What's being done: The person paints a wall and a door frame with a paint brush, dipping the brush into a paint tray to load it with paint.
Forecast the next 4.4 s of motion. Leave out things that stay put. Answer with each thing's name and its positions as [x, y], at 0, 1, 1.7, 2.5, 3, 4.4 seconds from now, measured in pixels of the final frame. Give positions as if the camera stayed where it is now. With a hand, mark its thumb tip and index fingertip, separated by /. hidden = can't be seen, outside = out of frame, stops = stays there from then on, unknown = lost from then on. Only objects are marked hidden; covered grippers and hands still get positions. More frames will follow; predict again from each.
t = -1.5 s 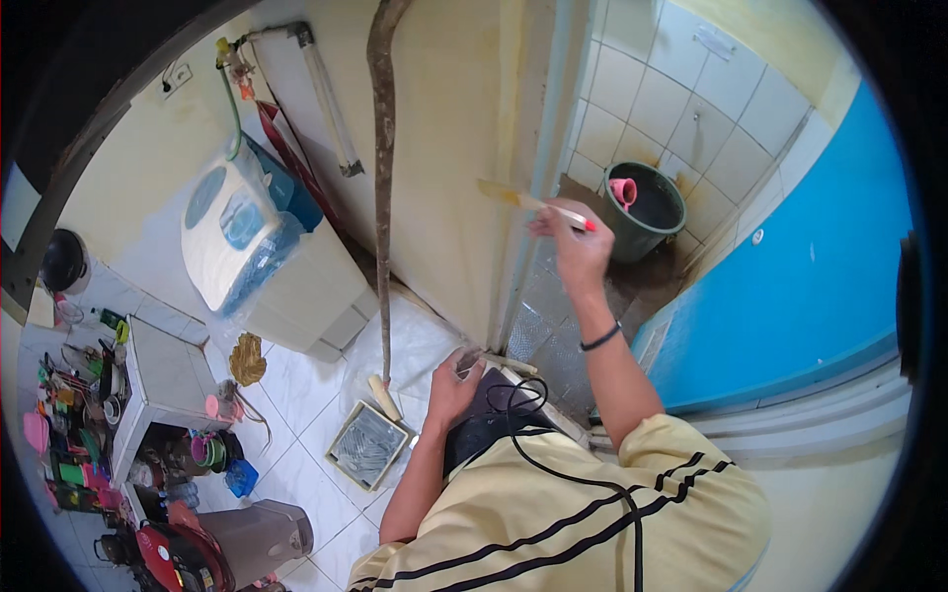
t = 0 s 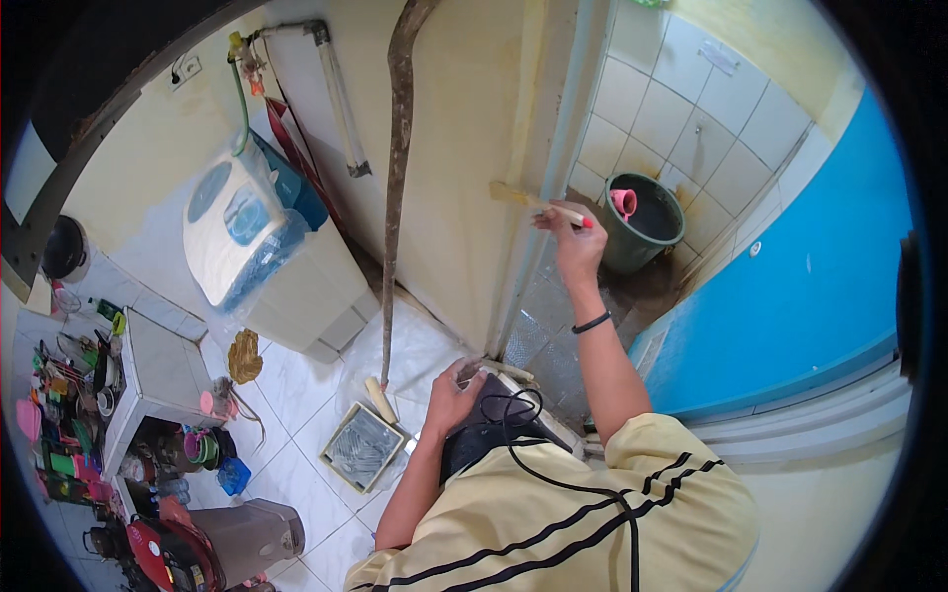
paint brush with cream handle and red tip: [541, 206] [564, 224] [552, 267] [547, 217] [551, 215] [577, 211]
right hand: [550, 214]/[549, 207] [576, 230]/[575, 226] [576, 257]/[566, 258] [569, 204]/[560, 214] [577, 203]/[570, 210] [603, 216]/[597, 213]

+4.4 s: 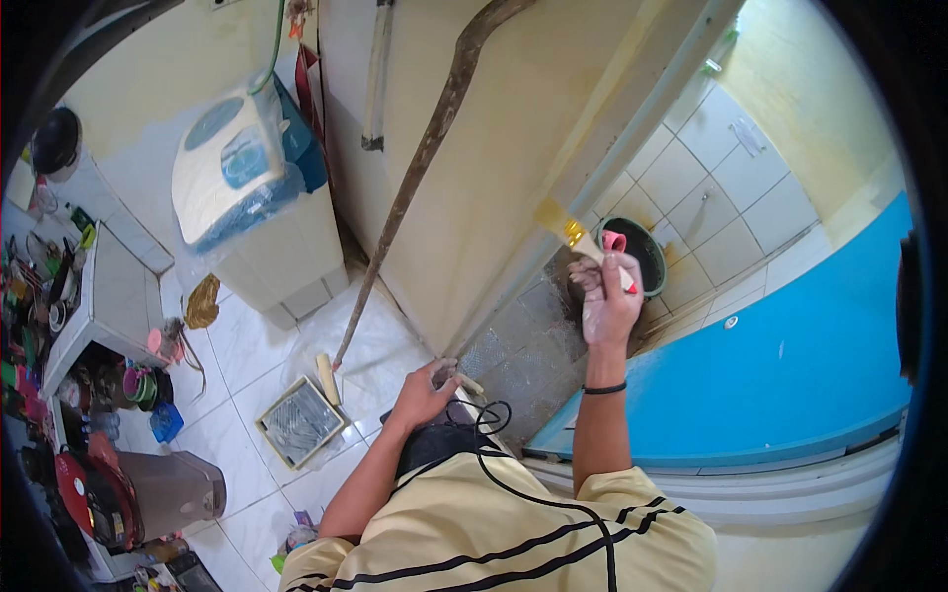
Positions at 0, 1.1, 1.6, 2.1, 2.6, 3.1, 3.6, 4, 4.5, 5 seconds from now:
paint brush with cream handle and red tip: [587, 246] [620, 131] [627, 136] [637, 140] [640, 144] [652, 163] [654, 182] [652, 176] [556, 244] [532, 250]
right hand: [611, 258]/[606, 252] [641, 142]/[636, 138] [650, 147]/[646, 145] [656, 147]/[652, 146] [657, 149]/[652, 150] [668, 173]/[666, 172] [668, 189]/[669, 185] [670, 178]/[667, 174] [565, 239]/[566, 238] [537, 250]/[538, 244]

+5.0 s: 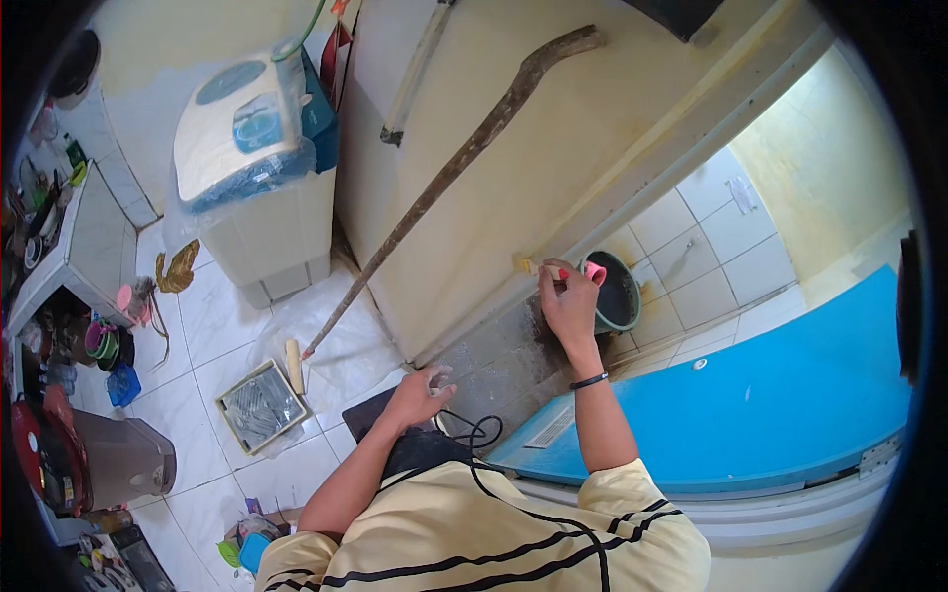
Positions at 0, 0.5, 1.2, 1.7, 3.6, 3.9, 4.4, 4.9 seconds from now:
paint brush with cream handle and red tip: [539, 269] [591, 235] [609, 234] [659, 185] [688, 150] [665, 158] [640, 158] [670, 244]
left hand: [451, 389]/[446, 371] [452, 384]/[445, 366] [455, 386]/[449, 367] [451, 385]/[445, 368] [448, 386]/[443, 369] [449, 385]/[442, 366] [444, 383]/[437, 364] [434, 361]/[430, 346]
right hand: [544, 270]/[546, 265] [595, 237]/[597, 232] [614, 235]/[616, 232] [672, 188]/[671, 184] [689, 155]/[688, 152] [687, 161]/[686, 157] [640, 162]/[645, 158] [681, 264]/[685, 253]

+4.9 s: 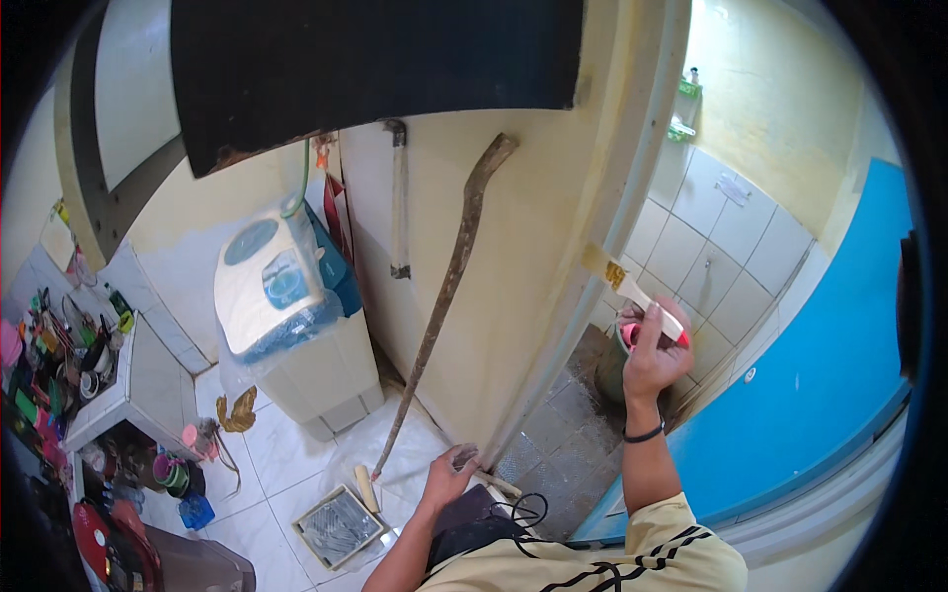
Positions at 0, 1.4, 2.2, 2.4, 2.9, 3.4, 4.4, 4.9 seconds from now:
paint brush with cream handle and red tip: [634, 293] [620, 217] [592, 258] [615, 259] [572, 179] [578, 164] [576, 197] [694, 115]
left hand: [477, 459]/[473, 447] [473, 216]/[443, 191] [456, 219]/[435, 196] [463, 217]/[441, 193] [468, 219]/[448, 196] [472, 218]/[450, 196] [468, 219]/[449, 197] [462, 225]/[442, 208]
right hand: [650, 307]/[651, 295] [617, 242]/[635, 218] [593, 288]/[606, 262] [620, 292]/[628, 266] [592, 209]/[578, 183] [585, 189]/[583, 175] [589, 223]/[582, 203] [698, 141]/[711, 118]

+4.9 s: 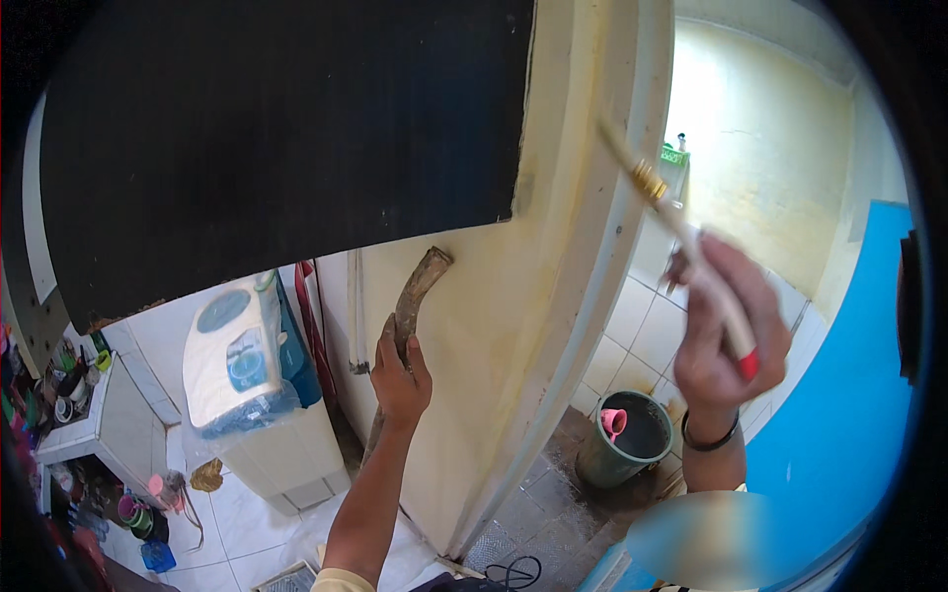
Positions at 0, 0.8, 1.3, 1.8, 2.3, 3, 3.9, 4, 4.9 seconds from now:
paint brush with cream handle and red tip: [681, 232] [614, 24] [630, 389] [536, 463] [535, 467] [501, 467] [501, 445] [505, 445] [491, 466]
right hand: [684, 272]/[707, 235] [614, 11]/[621, 9] [657, 413]/[663, 401] [547, 478]/[551, 471] [548, 481]/[549, 470] [488, 491]/[503, 477] [487, 470]/[501, 455] [489, 473]/[505, 458] [485, 486]/[500, 469]

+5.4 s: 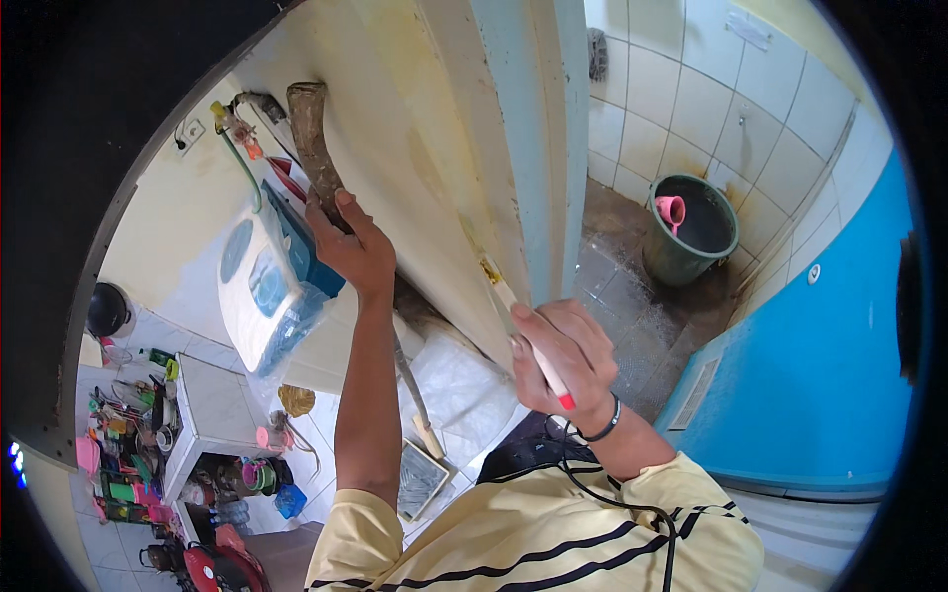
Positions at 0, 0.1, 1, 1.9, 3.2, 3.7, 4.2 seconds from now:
paint brush with cream handle and red tip: [512, 306] [519, 295] [522, 281] [485, 213] [517, 214] [599, 312] [620, 309]
left hand: [342, 190]/[324, 186] [342, 188]/[318, 183] [344, 191]/[329, 185] [345, 192]/[331, 186] [363, 182]/[335, 174] [369, 180]/[339, 173] [373, 174]/[345, 173]
right hand: [514, 330]/[519, 302] [517, 328]/[530, 303] [526, 303]/[525, 279] [504, 254]/[498, 219] [533, 252]/[520, 226] [617, 314]/[612, 305] [636, 305]/[628, 295]

